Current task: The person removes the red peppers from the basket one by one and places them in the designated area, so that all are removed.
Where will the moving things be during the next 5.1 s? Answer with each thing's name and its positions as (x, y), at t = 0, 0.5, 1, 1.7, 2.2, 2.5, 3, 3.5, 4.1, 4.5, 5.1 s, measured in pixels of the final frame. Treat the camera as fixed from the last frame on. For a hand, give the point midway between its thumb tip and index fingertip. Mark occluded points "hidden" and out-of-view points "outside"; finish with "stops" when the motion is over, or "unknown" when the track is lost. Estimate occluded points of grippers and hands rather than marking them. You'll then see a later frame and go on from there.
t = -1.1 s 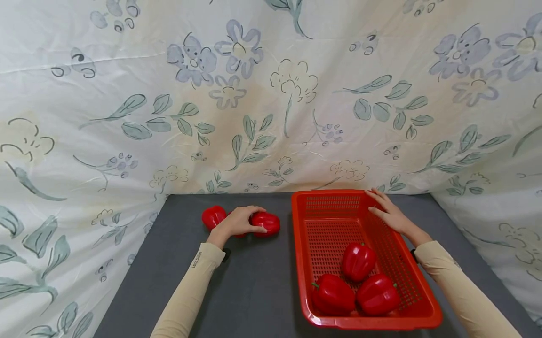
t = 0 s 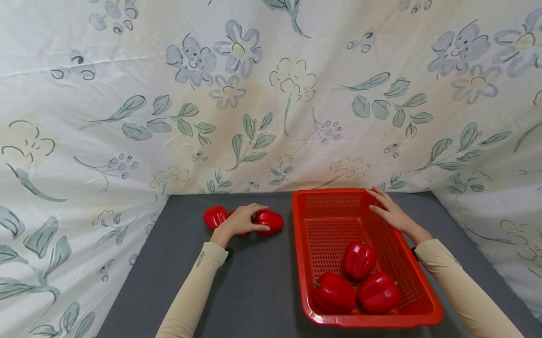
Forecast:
left hand: (270, 219) (278, 216) (296, 209) (326, 216) (344, 227) (352, 234) (357, 248) (359, 255) (359, 259) (357, 267) (355, 265)

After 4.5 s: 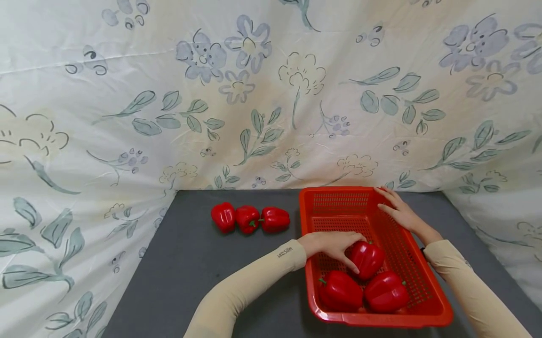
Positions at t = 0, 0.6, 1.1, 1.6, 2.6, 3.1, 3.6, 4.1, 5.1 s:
red bell pepper: (366, 259) (364, 258) (364, 251) (364, 247) (349, 236) (335, 231) (324, 230) (312, 226) (279, 227)
left hand: (366, 259) (364, 258) (363, 252) (362, 247) (347, 236) (334, 231) (321, 231) (309, 227) (275, 228)

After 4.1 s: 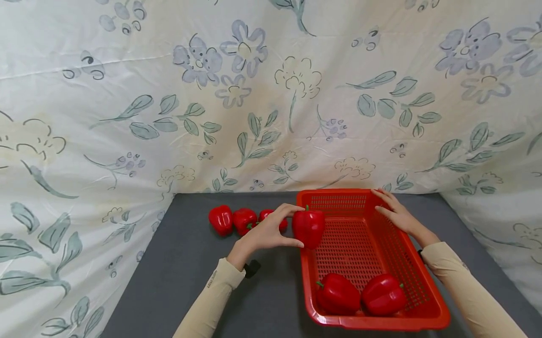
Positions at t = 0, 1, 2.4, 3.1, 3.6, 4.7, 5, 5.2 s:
red bell pepper: (308, 227) (278, 229) (240, 245) (222, 253) (216, 253) stops
left hand: (305, 228) (272, 229) (234, 241) (217, 247) (210, 250) (208, 250) stops

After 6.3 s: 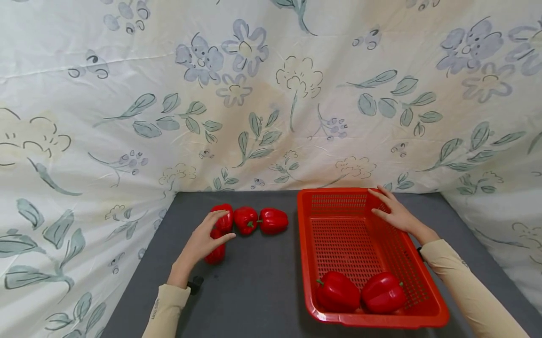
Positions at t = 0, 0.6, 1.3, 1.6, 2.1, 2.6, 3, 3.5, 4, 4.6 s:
left hand: (232, 225) (262, 223) (292, 222) (304, 225) (323, 235) (343, 253) (351, 267) (354, 280) (350, 290) (348, 292)

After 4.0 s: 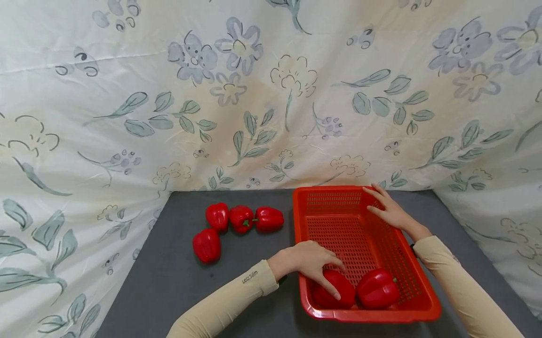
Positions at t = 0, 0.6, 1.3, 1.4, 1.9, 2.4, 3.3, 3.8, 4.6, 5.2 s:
red bell pepper: (334, 290) (335, 290) (338, 285) (339, 283) (336, 270) (333, 258) (312, 243) (293, 237) (266, 242) (252, 245)
left hand: (344, 287) (343, 289) (345, 284) (345, 283) (341, 270) (336, 258) (312, 242) (293, 237) (267, 243) (253, 245)

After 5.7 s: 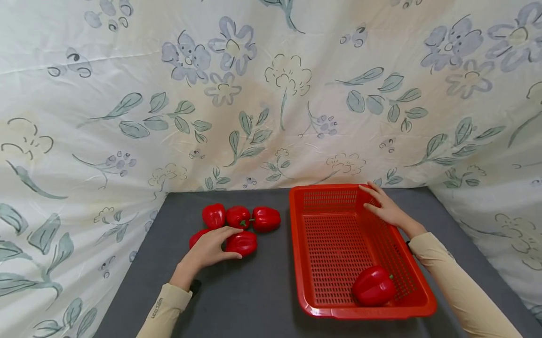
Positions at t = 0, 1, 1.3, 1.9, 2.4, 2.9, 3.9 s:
left hand: (243, 245) (240, 241) (241, 242) (242, 241) (249, 235) (263, 231) (304, 224)

